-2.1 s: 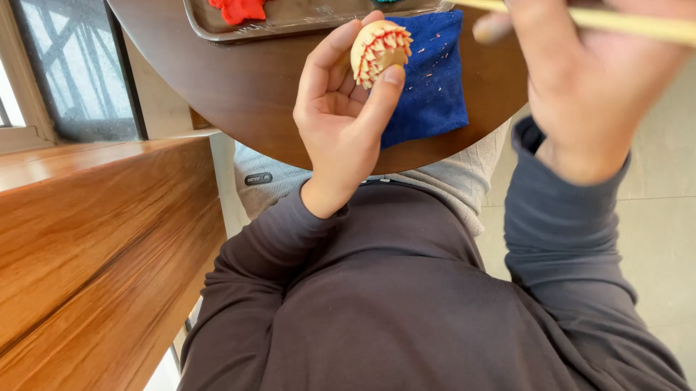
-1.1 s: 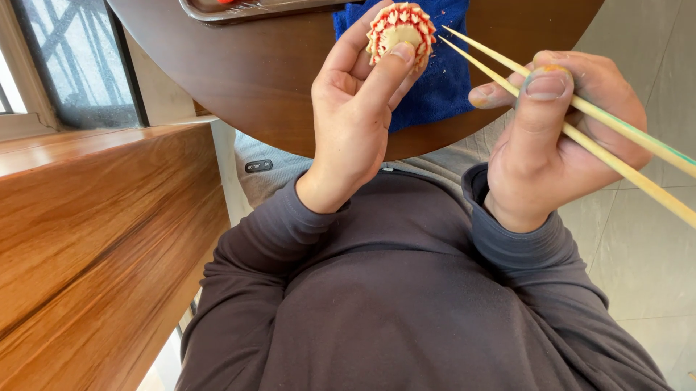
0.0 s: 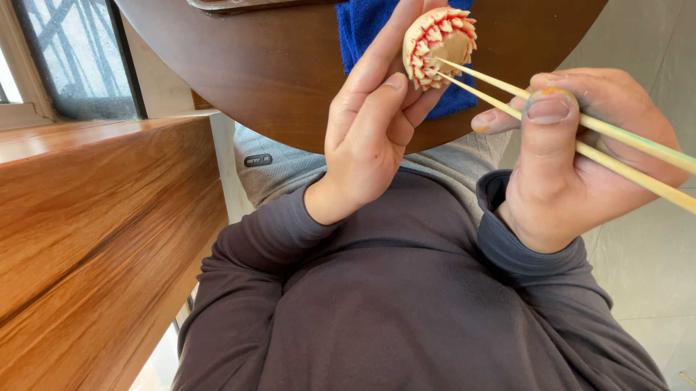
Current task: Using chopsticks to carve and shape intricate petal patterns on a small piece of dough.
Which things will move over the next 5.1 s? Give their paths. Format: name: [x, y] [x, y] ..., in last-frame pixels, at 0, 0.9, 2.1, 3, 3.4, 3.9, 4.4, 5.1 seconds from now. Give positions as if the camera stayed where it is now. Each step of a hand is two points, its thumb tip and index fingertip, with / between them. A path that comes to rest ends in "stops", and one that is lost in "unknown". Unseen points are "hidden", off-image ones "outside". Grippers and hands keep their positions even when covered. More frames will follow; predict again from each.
cream and red dough flower: [437, 47] [444, 53] [447, 66] [447, 73] [450, 76] [453, 78] [456, 82] [450, 81]
pair of pointed bamboo chopsticks: [582, 134] [577, 143] [582, 146] [579, 148] [580, 149] [581, 147] [582, 157] [599, 138]
left hand: [404, 79]/[411, 5] [409, 78]/[421, 11] [407, 76]/[434, 23] [408, 84]/[436, 29] [410, 86]/[439, 31] [412, 88]/[441, 34] [416, 89]/[445, 40] [411, 89]/[437, 38]
right hand: [552, 83]/[534, 96] [540, 87]/[521, 105] [547, 91]/[512, 124] [552, 90]/[518, 125] [550, 92]/[515, 134] [544, 88]/[508, 123] [543, 93]/[508, 121] [643, 98]/[593, 132]

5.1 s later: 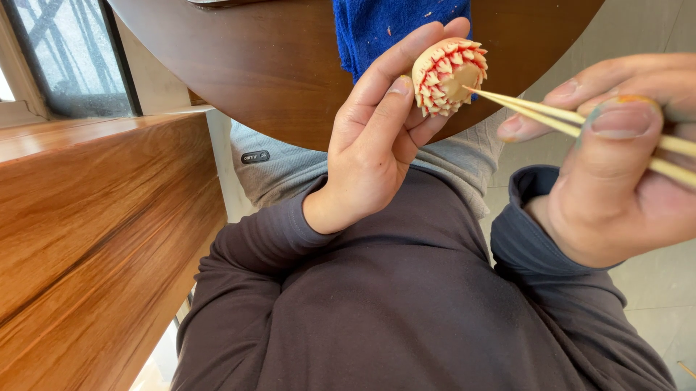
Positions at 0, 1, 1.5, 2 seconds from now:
cream and red dough flower: [449, 76] [349, 56] [355, 55] [362, 61]
pair of pointed bamboo chopsticks: [604, 135] [503, 11] [523, 17] [502, 7]
left hand: [410, 84]/[436, 31] [320, 66]/[326, 17] [326, 66]/[334, 16] [332, 72]/[344, 23]
right hand: [651, 93]/[597, 128] outside/[496, 2] outside [537, 4]/[525, 1]

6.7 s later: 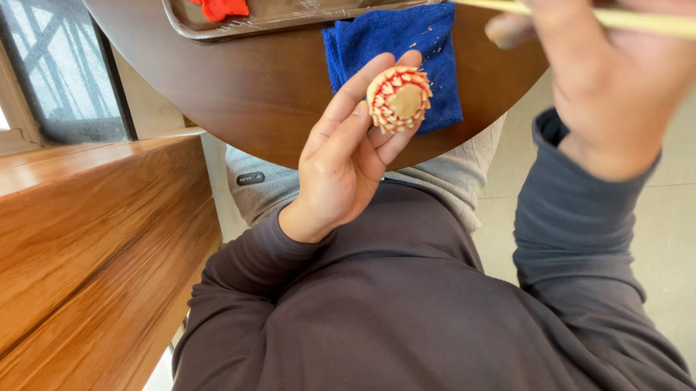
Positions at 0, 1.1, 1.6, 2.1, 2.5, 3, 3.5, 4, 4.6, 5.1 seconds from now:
cream and red dough flower: [399, 99] [435, 109] [436, 109] [439, 111] [439, 111] [441, 116] [441, 118] [442, 118] [433, 110] [432, 110]
pair of pointed bamboo chopsticks: hidden [567, 182] [566, 185] [572, 194] [571, 195] [568, 202] [570, 202] [571, 204] [585, 187] [572, 186]
left hand: [369, 109]/[388, 62] [403, 121]/[425, 69] [402, 123]/[427, 70] [405, 124]/[429, 70] [405, 125]/[430, 71] [407, 128]/[434, 75] [407, 128]/[435, 75] [407, 130]/[434, 76] [401, 127]/[422, 69] [397, 129]/[414, 72]

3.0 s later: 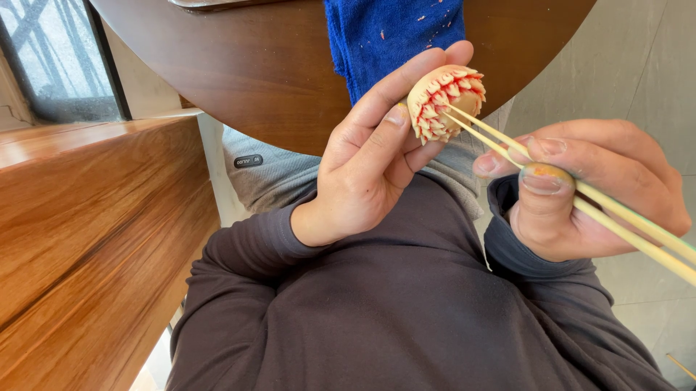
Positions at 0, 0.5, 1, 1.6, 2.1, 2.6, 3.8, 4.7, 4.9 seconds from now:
pair of pointed bamboo chopsticks: [579, 195] [581, 196] [581, 198] [598, 180] [584, 178] [584, 186] [583, 191] [589, 192] [590, 192]
left hand: [409, 114]/[439, 57] [409, 114]/[440, 57] [409, 116]/[439, 58] [402, 113]/[427, 51] [399, 116]/[418, 54] [398, 119]/[416, 53] [401, 123]/[424, 60] [406, 125]/[433, 63] [409, 125]/[435, 63]
right hand: [547, 163]/[546, 150] [555, 166]/[552, 153] [552, 167]/[550, 152] [608, 155]/[576, 145] [586, 148]/[560, 150] [568, 147]/[545, 135] [562, 145]/[537, 141] [563, 142]/[531, 147] [563, 141]/[526, 149]

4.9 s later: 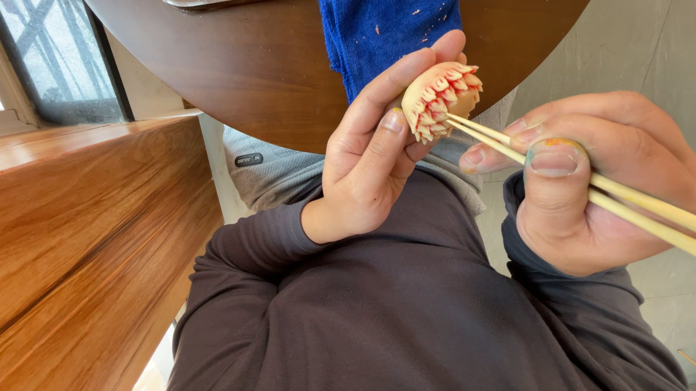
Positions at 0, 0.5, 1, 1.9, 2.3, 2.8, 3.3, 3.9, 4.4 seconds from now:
cream and red dough flower: [442, 100] [445, 99] [446, 96] [449, 101] [445, 96] [400, 79] [377, 74] [346, 59] [351, 63]
pair of pointed bamboo chopsticks: [587, 186] [590, 185] [585, 187] [594, 182] [624, 177] [606, 48] [538, 14] [489, 18] [480, 17]
left hand: [403, 121]/[429, 57] [402, 116]/[433, 54] [410, 111]/[435, 54] [414, 113]/[439, 58] [409, 109]/[432, 54] [369, 93]/[387, 39] [346, 83]/[365, 31] [317, 72]/[331, 17] [323, 75]/[337, 21]
right hand: [558, 134]/[522, 143] [557, 127]/[524, 143] [536, 140]/[521, 116] [574, 131]/[552, 120] [648, 129]/[591, 131] [557, 30]/[552, 34] [504, 0]/[510, 9] [462, 4]/[468, 12] outside/[472, 12]

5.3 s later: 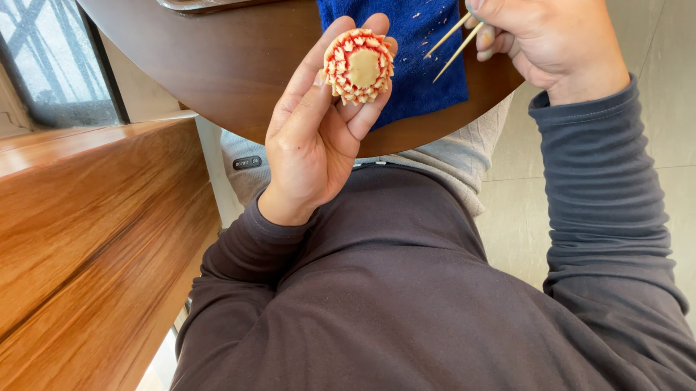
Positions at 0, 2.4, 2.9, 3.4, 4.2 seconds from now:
cream and red dough flower: [359, 66] [397, 81] [396, 77] [397, 81] [407, 88]
pair of pointed bamboo chopsticks: [482, 15] hidden hidden outside [574, 178]
left hand: [328, 78]/[344, 25] [359, 94]/[387, 32] [364, 92]/[387, 34] [369, 99]/[390, 34] [370, 100]/[401, 35]

